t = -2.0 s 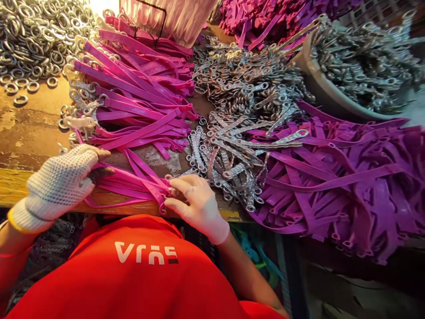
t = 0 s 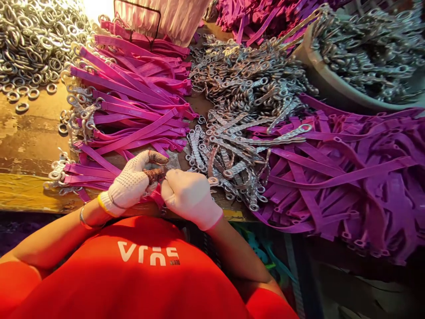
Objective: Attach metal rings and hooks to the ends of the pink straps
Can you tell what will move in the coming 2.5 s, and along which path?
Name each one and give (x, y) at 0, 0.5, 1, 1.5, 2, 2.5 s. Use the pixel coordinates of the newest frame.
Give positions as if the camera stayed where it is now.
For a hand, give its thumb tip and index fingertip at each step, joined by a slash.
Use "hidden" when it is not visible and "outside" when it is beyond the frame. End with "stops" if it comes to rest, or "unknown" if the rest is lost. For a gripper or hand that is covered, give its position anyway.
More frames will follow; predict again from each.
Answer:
pink strap: hidden (131, 131) (125, 138) (126, 155) (128, 157) (129, 159)
metal ring: (171, 169) (178, 159) (177, 164) (167, 173) (160, 180) (159, 186)
left hand: (166, 172)/(165, 163) (176, 120)/(179, 112) (179, 150)/(174, 156) (164, 175)/(152, 187) (150, 184)/(151, 188) (141, 191)/(147, 190)
right hand: (165, 180)/(169, 188) (179, 166)/(176, 151) (180, 170)/(173, 153) (166, 176)/(160, 164) (162, 185)/(157, 173) (157, 190)/(165, 187)

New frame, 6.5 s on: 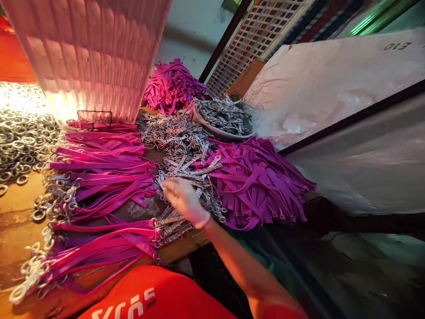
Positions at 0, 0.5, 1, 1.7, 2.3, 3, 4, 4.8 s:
pink strap: hidden hidden hidden hidden hidden (105, 191) (104, 211) (110, 210)
handful of metal rings: hidden outside outside (111, 266) (126, 260) hidden (128, 259) hidden
metal ring: hidden hidden hidden hidden (141, 236) (164, 205) (145, 228) (143, 224)
right hand: (162, 191)/(158, 188) (177, 177)/(171, 179) (174, 173)/(167, 174) (136, 228)/(130, 225) (143, 241)/(149, 243) (168, 208)/(160, 202) (150, 229)/(144, 224) (145, 224)/(139, 217)

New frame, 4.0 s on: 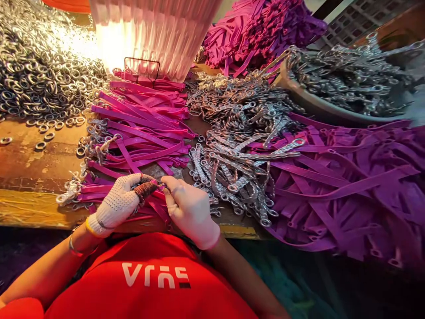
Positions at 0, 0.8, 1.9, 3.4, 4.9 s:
pink strap: (127, 159) (133, 161) (141, 181) hidden hidden
handful of metal rings: (138, 204) hidden hidden (143, 214) hidden
metal ring: hidden hidden hidden (162, 186) (188, 179)
left hand: (159, 181)/(156, 187) (160, 191)/(157, 195) unknown
right hand: (167, 188)/(161, 182) (163, 182)/(159, 174) (197, 169)/(204, 167) (161, 193)/(161, 177) (188, 184)/(183, 186)

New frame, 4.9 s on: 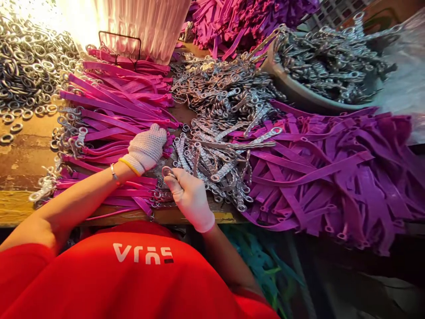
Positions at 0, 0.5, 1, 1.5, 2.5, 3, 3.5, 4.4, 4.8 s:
pink strap: (113, 149) (110, 160) (106, 157) (109, 156) (109, 157) (114, 157) (112, 182) hidden hidden
handful of metal rings: hidden hidden (110, 201) hidden hidden hidden hidden hidden (110, 216)
metal ring: (167, 172) (153, 174) (139, 177) (139, 179) (139, 183) (148, 190) (156, 196) hidden hidden
left hand: (157, 141)/(160, 139) (139, 185)/(138, 189) (134, 174)/(131, 185) (132, 181)/(129, 190) (135, 185)/(134, 193) (134, 192)/(139, 196) (64, 187)/(77, 165) unknown
right hand: (165, 178)/(162, 179) (141, 191)/(143, 195) (141, 180)/(133, 173) (138, 182)/(137, 178) (141, 188)/(136, 173) (143, 193)/(144, 192) (150, 199)/(162, 194) (140, 188)/(132, 175) (148, 184)/(144, 168)

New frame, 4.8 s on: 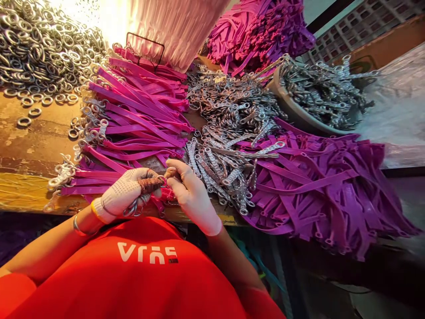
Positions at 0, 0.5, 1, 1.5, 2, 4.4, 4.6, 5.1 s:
pink strap: hidden hidden hidden (129, 144) (133, 148) (132, 175) (132, 175) hidden
handful of metal rings: (135, 205) (144, 202) (154, 176) (152, 167) (147, 187) hidden hidden hidden
metal ring: (166, 178) hidden hidden hidden (177, 173) hidden hidden hidden
left hand: (166, 178)/(159, 191) (170, 178)/(160, 184) (168, 156)/(170, 154) (166, 138)/(169, 143) (172, 168)/(171, 170) (131, 205)/(137, 201) (148, 197)/(144, 201) (172, 169)/(165, 181)
right hand: (170, 179)/(167, 163) (171, 177)/(170, 189) (180, 154)/(177, 162) (175, 149)/(173, 154) (180, 179)/(173, 173) (211, 153)/(207, 151) (175, 185)/(171, 176) (171, 186)/(167, 184)

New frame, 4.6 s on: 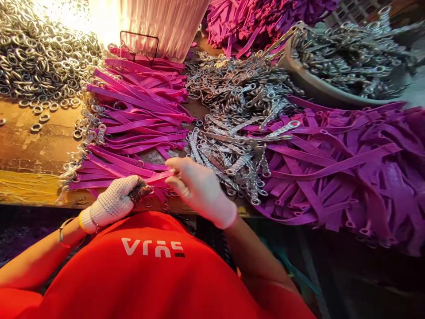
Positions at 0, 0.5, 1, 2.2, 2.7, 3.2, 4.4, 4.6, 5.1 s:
pink strap: hidden hidden (129, 140) (135, 151) (133, 165) (144, 174) hidden hidden hidden
metal ring: hidden (167, 169) (189, 160) (164, 174) (186, 176) hidden hidden hidden hidden
metal ring: hidden hidden hidden hidden hidden hidden (162, 165) (160, 171) (177, 165)
left hand: (146, 189)/(144, 193) (166, 159)/(162, 171) (183, 139)/(185, 140) (152, 174)/(156, 178) (101, 150)/(112, 150) unknown
right hand: (171, 175)/(167, 166) (167, 175)/(165, 175) (194, 163)/(189, 157) (162, 175)/(163, 170) (174, 183)/(180, 171) (210, 142)/(209, 141) (167, 166)/(166, 152) (165, 172)/(159, 163) (175, 174)/(179, 176)

